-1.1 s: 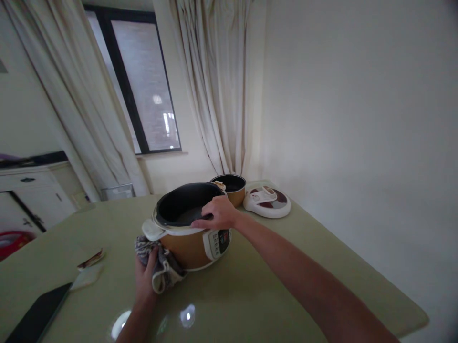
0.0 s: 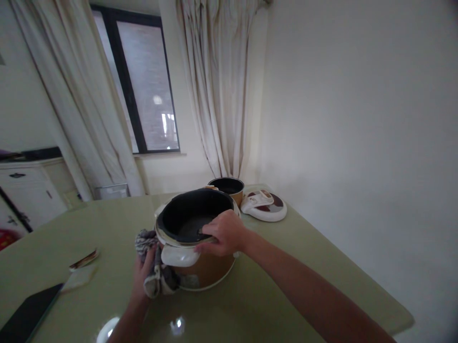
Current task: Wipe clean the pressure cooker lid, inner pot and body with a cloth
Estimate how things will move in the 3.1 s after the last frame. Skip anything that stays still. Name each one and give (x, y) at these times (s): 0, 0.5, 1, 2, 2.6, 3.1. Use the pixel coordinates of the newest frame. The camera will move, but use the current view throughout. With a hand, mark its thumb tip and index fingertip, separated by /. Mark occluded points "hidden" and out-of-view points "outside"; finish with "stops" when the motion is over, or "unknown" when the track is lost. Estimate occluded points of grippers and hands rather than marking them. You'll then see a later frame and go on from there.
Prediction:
gray patterned cloth: (155, 264) hidden hidden (196, 250) (196, 254) (181, 279)
gold and white pressure cooker body: (198, 242) (199, 245) (196, 234) (192, 225) (191, 226) (191, 230)
right hand: (189, 253)/(210, 238) (193, 248)/(212, 239) (179, 242)/(199, 234) (176, 222)/(190, 227) (170, 223)/(184, 225) (169, 228)/(184, 226)

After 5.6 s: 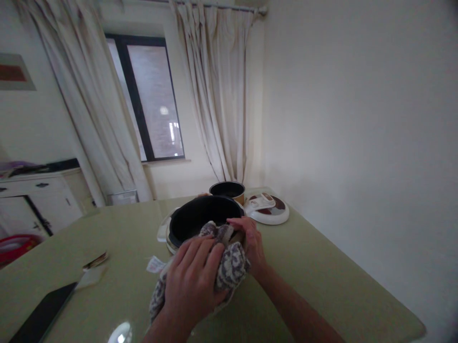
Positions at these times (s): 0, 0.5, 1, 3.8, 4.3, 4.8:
gray patterned cloth: (218, 265) (207, 269) (151, 254) (169, 276) (176, 289) (161, 285)
gold and white pressure cooker body: (205, 238) (205, 243) (208, 251) (216, 251) (212, 250) (207, 250)
left hand: (229, 265)/(228, 248) (203, 274)/(211, 274) (157, 228)/(152, 229) (180, 231)/(185, 232) (186, 275)/(178, 270) (167, 241)/(168, 236)
right hand: (250, 227)/(228, 220) (248, 223)/(228, 224) (243, 227)/(226, 231) (253, 211)/(246, 225) (256, 216)/(240, 228) (233, 224)/(228, 237)

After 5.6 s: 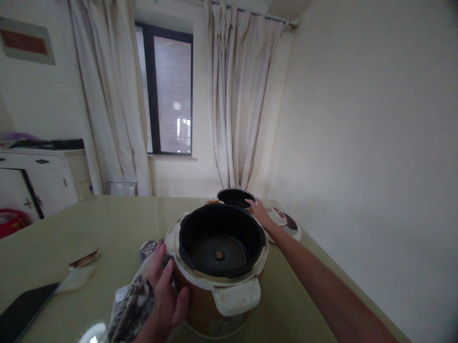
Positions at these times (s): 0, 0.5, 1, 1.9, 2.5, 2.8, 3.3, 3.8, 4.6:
gold and white pressure cooker body: (218, 271) (219, 269) (219, 273) (220, 284) (220, 284) (223, 282) (223, 282) (224, 283) (220, 280)
gold inner pot with black lining: (236, 199) (236, 193) (241, 173) (224, 229) (226, 237) (226, 237) (226, 237) (226, 237) hidden
white and maroon cooker lid: (284, 224) (284, 224) (284, 224) (284, 224) (284, 224) (284, 224) (281, 227) (297, 209) (217, 241)
left hand: (181, 279)/(172, 258) (185, 281)/(184, 251) unknown
right hand: (244, 210)/(245, 200) (241, 199)/(245, 200) (268, 187)/(272, 184) (247, 253)/(246, 233) (258, 239)/(257, 220) unknown

